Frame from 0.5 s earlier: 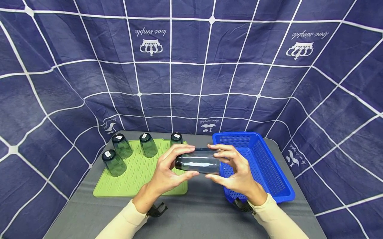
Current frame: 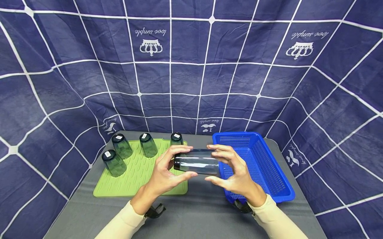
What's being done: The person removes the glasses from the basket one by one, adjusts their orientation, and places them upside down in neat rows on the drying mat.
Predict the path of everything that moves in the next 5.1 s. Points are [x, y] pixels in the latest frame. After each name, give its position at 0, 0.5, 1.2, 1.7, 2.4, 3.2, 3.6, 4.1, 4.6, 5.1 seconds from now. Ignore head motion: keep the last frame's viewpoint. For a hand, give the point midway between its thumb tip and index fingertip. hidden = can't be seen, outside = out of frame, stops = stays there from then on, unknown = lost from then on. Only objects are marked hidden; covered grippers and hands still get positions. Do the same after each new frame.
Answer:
dark tinted drinking glass: [197, 162] [192, 159] [185, 158] [178, 157] [167, 156] [155, 154] [151, 156] [148, 157] [146, 159] [145, 160]
left hand: [190, 164] [185, 163] [178, 160] [171, 159] [161, 158] [147, 153] [144, 153] stops
right hand: [209, 169] [211, 164] [213, 161] [216, 159] [226, 157] [235, 153] [239, 153] [242, 153] [245, 152] [247, 154]

